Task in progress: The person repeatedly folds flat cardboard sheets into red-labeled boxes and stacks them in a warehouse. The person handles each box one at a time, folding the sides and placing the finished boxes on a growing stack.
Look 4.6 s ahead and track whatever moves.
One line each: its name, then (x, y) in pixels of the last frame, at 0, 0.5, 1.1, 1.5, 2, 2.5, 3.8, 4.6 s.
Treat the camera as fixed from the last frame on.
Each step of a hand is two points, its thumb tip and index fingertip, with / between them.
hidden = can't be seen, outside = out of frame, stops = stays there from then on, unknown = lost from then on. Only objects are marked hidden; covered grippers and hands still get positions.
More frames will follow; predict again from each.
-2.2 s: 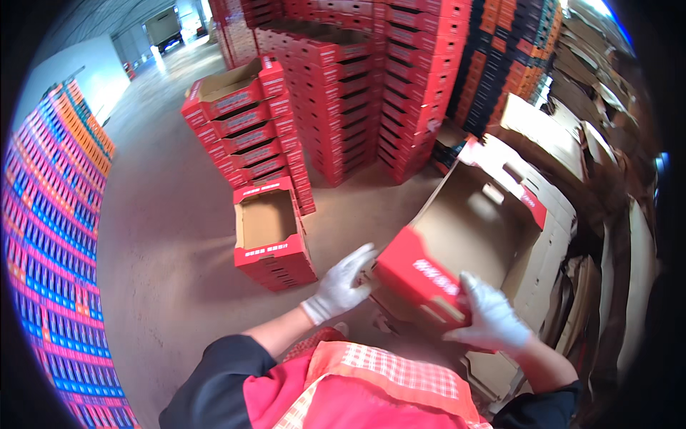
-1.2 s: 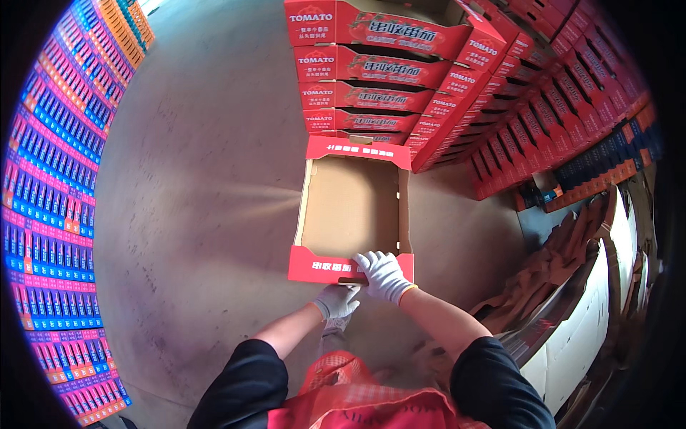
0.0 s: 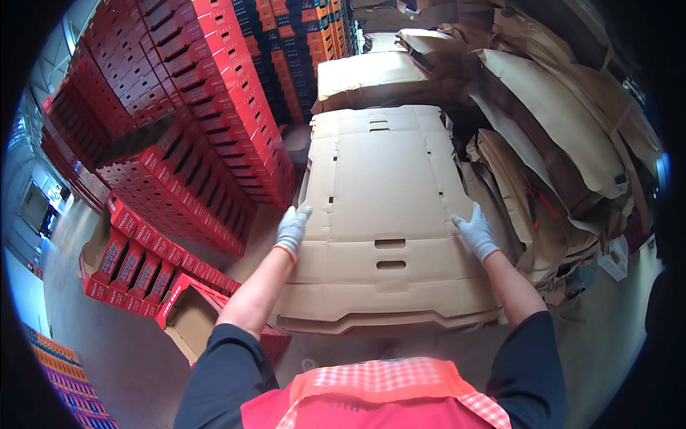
red cardboard tomato box: (386, 204) (384, 212) (392, 208) (395, 249) (390, 200) (399, 167) (363, 205) (430, 171)
left hand: (308, 207)/(293, 206) (365, 232)/(337, 211) (324, 240)/(330, 226) (336, 354)/(341, 334) (320, 239)/(313, 222) (381, 279)/(400, 279) (367, 161)/(349, 99) (442, 284)/(451, 203)
right hand: (455, 220)/(478, 203) (416, 235)/(424, 208) (455, 240)/(456, 228) (446, 372)/(438, 343) (446, 222)/(452, 202) (448, 194)/(419, 134) (371, 172)/(372, 147) (478, 180)/(470, 173)

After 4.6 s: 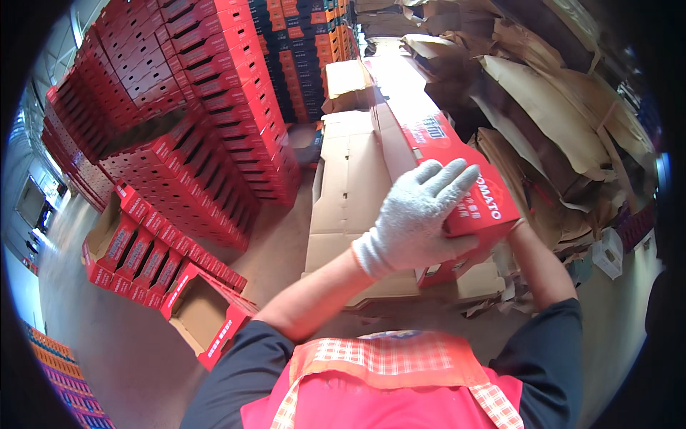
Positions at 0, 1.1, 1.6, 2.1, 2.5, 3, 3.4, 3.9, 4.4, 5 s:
red cardboard tomato box: (434, 166) (404, 157) (393, 219) (416, 214) (405, 236) (415, 203) (376, 199) (364, 200) (356, 202) (381, 195)
left hand: (461, 242)/(468, 168) (444, 262)/(413, 199) (289, 220)/(301, 192) (363, 230)/(355, 218) (323, 296)/(338, 281) (343, 238)/(352, 229) (419, 288)/(428, 287) (455, 208)/(412, 164) (461, 215)/(423, 147) (266, 263)/(284, 197)
right hand: (481, 166)/(474, 161) (362, 115)/(367, 120) (467, 203)/(458, 195) (464, 232)/(471, 213) (482, 302)/(468, 272) (481, 203)/(474, 191) (425, 183)/(403, 143) (457, 124)/(466, 123) (423, 132)/(433, 137) (457, 171)/(448, 171)

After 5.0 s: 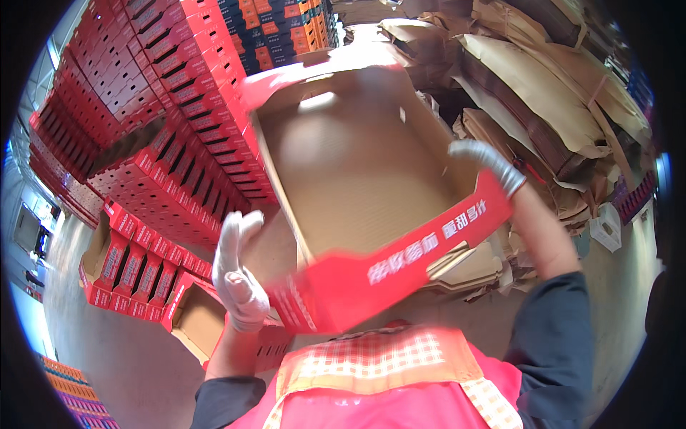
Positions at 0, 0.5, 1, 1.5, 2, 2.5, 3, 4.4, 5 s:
red cardboard tomato box: (364, 188) (434, 143) (393, 137) (283, 226) (155, 302) (152, 328) (154, 313) (187, 315) (187, 315)
red cardboard tomato box: (466, 273) (466, 273) (466, 273) (466, 273) (466, 273) (466, 273) (466, 273) (391, 187) (390, 201)
left hand: (239, 279)/(254, 206) (500, 226)/(472, 138) (496, 240)/(447, 159) (327, 286)/(297, 255) (263, 353)/(246, 345) (254, 347)/(249, 345) (265, 352)/(264, 355) (323, 215)/(317, 193) (345, 261)/(334, 259)
right hand: (442, 157)/(433, 157) (500, 125)/(491, 112) (409, 168)/(414, 159) (381, 251)/(357, 195) (285, 308)/(243, 288) (230, 342)/(205, 329) (227, 340)/(209, 327) (443, 205)/(440, 184) (456, 256)/(443, 241)

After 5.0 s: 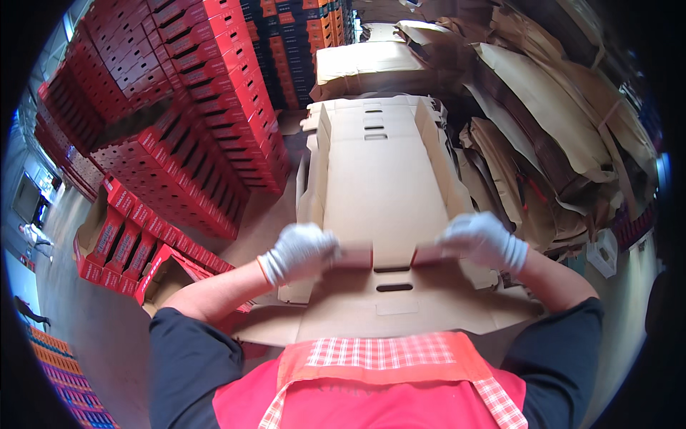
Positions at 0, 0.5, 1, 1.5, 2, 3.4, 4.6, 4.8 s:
red cardboard tomato box: (384, 204) (380, 193) (407, 161) (340, 181) (341, 172) (399, 152) (364, 147) (345, 165)
left hand: (335, 258)/(325, 255) (326, 229)/(315, 206) (343, 237)/(352, 232) (413, 283)/(401, 228) (433, 176)/(395, 132) (422, 232)/(420, 157) (418, 264)/(377, 197) (340, 284)/(353, 250)
right hand: (448, 266)/(437, 249) (431, 232)/(429, 204) (479, 160)/(461, 132) (383, 110)/(393, 92) (443, 100)/(449, 102) (437, 164)/(432, 167) (339, 120)/(344, 116) (425, 161)/(424, 161)

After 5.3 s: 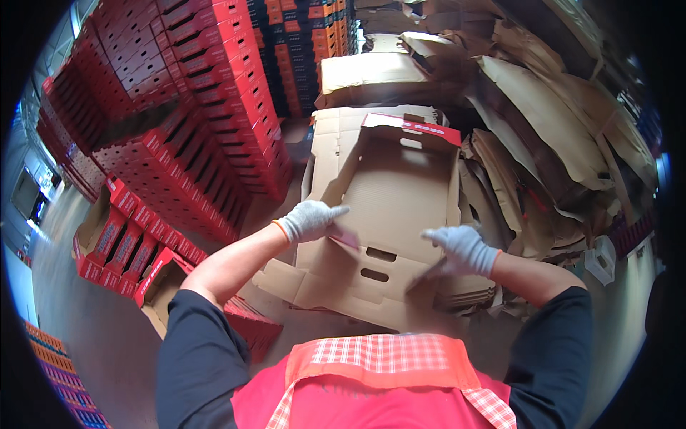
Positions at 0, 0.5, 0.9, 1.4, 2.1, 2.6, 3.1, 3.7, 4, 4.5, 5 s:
red cardboard tomato box: (391, 209) (388, 242) (390, 206) (409, 162) (348, 194) (340, 197) (382, 169) (428, 153) (418, 145) (422, 171) (304, 226)
left hand: (332, 232)/(343, 211) (308, 348)/(341, 319) (332, 237)/(323, 221) (386, 260)/(402, 258) (443, 217)/(407, 171) (453, 216)/(423, 137) (262, 251)/(257, 193) (501, 235)/(477, 148) (497, 245)/(437, 157) (454, 245)/(416, 175) (245, 337)/(218, 325)
right hand: (431, 271)/(426, 235) (469, 343)/(441, 315) (453, 236)/(459, 213) (471, 167)/(448, 119) (455, 131)/(463, 127) (415, 132)/(417, 136) (451, 137)/(442, 130) (502, 150)/(499, 134) (459, 182)/(468, 173) (389, 130)/(373, 124) (352, 284)/(326, 242)

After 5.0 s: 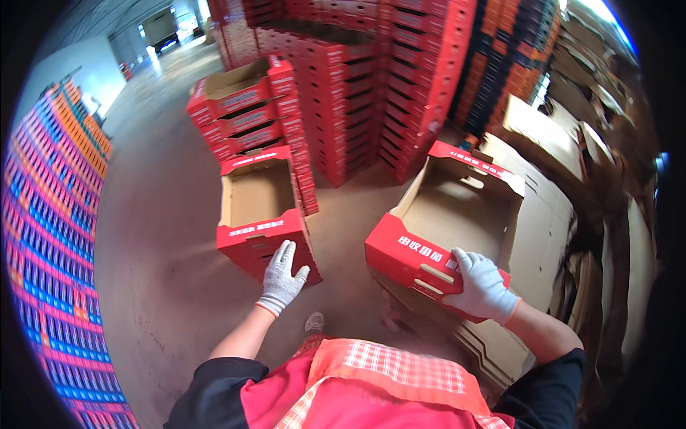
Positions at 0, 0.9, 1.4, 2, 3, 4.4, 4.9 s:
red cardboard tomato box: (450, 225) (255, 183) stops
red cardboard tomato box: (531, 252) (531, 252) (531, 252) (502, 256) (508, 254) (517, 257) (527, 239)
left hand: (307, 270)/(293, 242) (294, 269)/(285, 262) (386, 249)/(384, 225) (440, 211)/(430, 218) (419, 255)/(441, 253) (454, 250)/(450, 231) (476, 318)/(475, 325)
right hand: (445, 299)/(454, 250) (277, 237)/(266, 208) (462, 253)/(473, 235) (553, 305)/(550, 310) (540, 308)/(537, 300) (547, 298)/(546, 281) (558, 234)/(559, 197)

